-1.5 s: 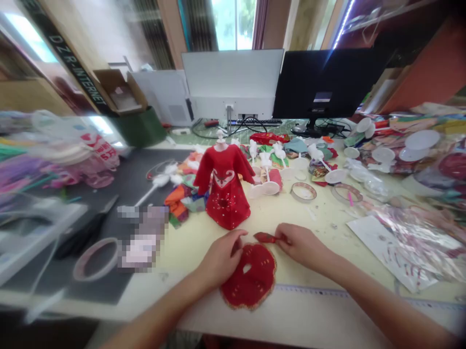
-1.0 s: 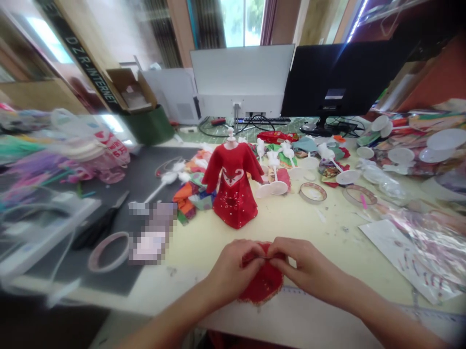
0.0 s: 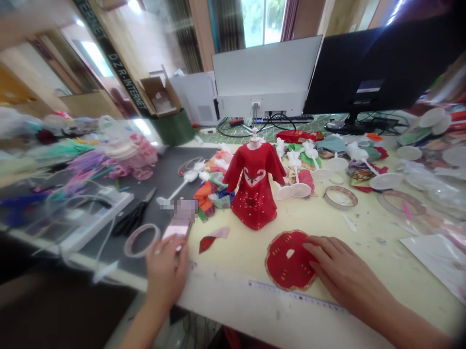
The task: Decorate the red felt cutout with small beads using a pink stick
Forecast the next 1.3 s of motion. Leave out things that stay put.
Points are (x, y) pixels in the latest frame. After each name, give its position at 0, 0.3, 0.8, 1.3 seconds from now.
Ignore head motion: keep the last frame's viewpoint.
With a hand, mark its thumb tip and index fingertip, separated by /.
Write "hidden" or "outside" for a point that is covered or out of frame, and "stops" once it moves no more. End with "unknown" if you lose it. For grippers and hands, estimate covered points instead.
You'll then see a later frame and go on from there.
left hand: (186, 248)/(187, 243) (178, 246)/(179, 238) (265, 286)/(275, 276) (286, 295)/(283, 276)
right hand: (314, 258)/(303, 247) (319, 262)/(310, 248) (302, 288)/(288, 283) (315, 266)/(304, 261)

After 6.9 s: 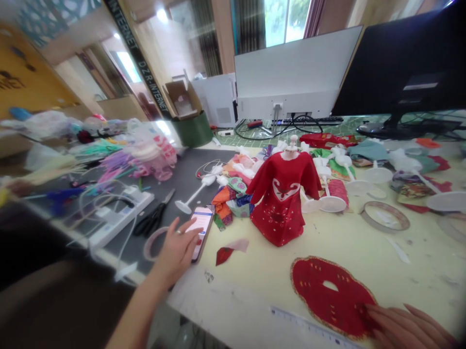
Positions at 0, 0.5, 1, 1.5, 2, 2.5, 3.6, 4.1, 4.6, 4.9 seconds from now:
round red felt cutout with gold trim: (332, 294) (332, 294) (336, 295) (341, 298) (345, 306) (334, 307) (329, 312) (326, 312) (325, 309) (332, 298)
left hand: (195, 238)/(204, 233) (197, 246)/(204, 244) outside/(326, 316) outside/(328, 319) (334, 284)/(336, 277) (326, 277)/(336, 283) (309, 281)/(325, 293) (307, 282)/(322, 297) (308, 281)/(317, 295) (332, 272)/(325, 275)

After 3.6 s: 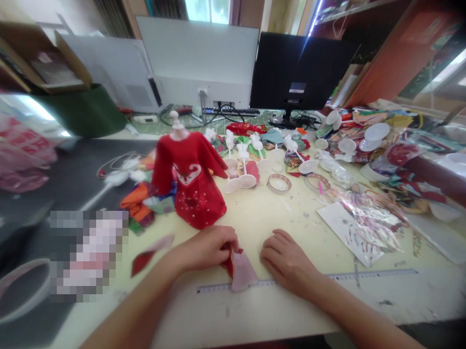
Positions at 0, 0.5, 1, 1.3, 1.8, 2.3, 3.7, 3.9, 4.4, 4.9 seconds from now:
round red felt cutout with gold trim: (240, 269) (236, 271) (236, 269) (243, 257) (245, 253) (251, 249) stops
left hand: (225, 252)/(237, 256) (222, 254)/(233, 260) (223, 253)/(230, 260) (241, 237)/(239, 242) (233, 237)/(235, 239) (236, 237)/(238, 237) (243, 239)/(243, 234) (240, 238)/(242, 233) (239, 233)/(242, 230) (114, 244)/(117, 227)
right hand: (269, 251)/(266, 257) (283, 231)/(279, 237) (252, 244)/(244, 230) (272, 241)/(263, 229) (267, 249)/(259, 248) (275, 239)/(269, 236) (295, 236)/(299, 247) (284, 255)/(294, 263) (283, 323)/(302, 328) (270, 289)/(276, 300)

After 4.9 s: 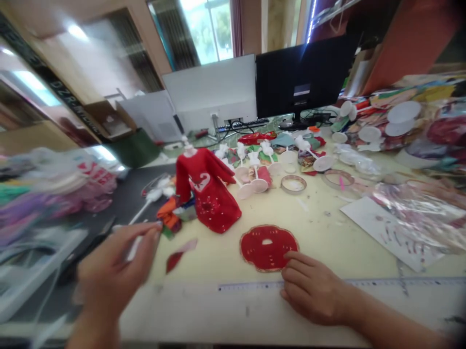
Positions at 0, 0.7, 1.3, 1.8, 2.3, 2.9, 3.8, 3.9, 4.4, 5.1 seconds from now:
round red felt cutout with gold trim: (268, 247) (268, 247) (276, 247) (266, 239) (258, 250) stops
miniature mannequin in a red dress: (205, 188) (205, 188) (205, 188) (205, 188) (205, 188) (202, 189) (190, 175) (179, 173) (161, 185) (164, 187)
pink stick: (341, 180) (341, 180) (341, 180) (314, 189) (276, 201) (255, 219) (242, 221) (243, 220) (241, 227) (238, 230)
left hand: (150, 238)/(151, 226) (179, 250)/(180, 239) (269, 243)/(278, 245) (276, 262)/(282, 266) (209, 219)/(210, 223) (211, 196)/(198, 177) (201, 178)/(194, 168) (191, 177)/(185, 167) (168, 192)/(167, 182) (175, 192)/(172, 184)
right hand: (283, 285)/(292, 298) (286, 278)/(290, 289) (359, 181)/(338, 170) (337, 183)/(327, 182) (275, 203)/(268, 199) (258, 221)/(253, 220) (243, 223)/(238, 222) (244, 223)/(238, 221) (243, 228)/(236, 226) (242, 233)/(233, 231)

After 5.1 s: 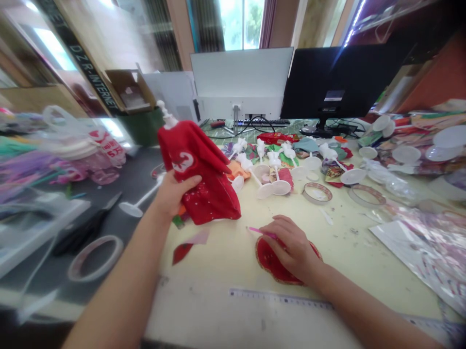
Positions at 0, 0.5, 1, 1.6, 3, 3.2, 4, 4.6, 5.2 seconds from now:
miniature mannequin in a red dress: (194, 170) (213, 175) (221, 173) stops
pink stick: (263, 232) (277, 224) (303, 227) (294, 235) (281, 240) stops
left hand: (203, 177)/(197, 169) (222, 182)/(214, 171) (226, 184)/(216, 170) (212, 207)/(199, 203) (300, 329)/(280, 271) (298, 326)/(280, 271) (297, 326)/(280, 272) stops
right hand: (269, 236)/(259, 232) (282, 227)/(276, 225) (312, 229)/(306, 228) (304, 238)/(296, 235) (292, 245)/(284, 240) (292, 244)/(284, 239) (291, 236)/(285, 234) (292, 238)/(286, 235) (293, 241)/(286, 236)

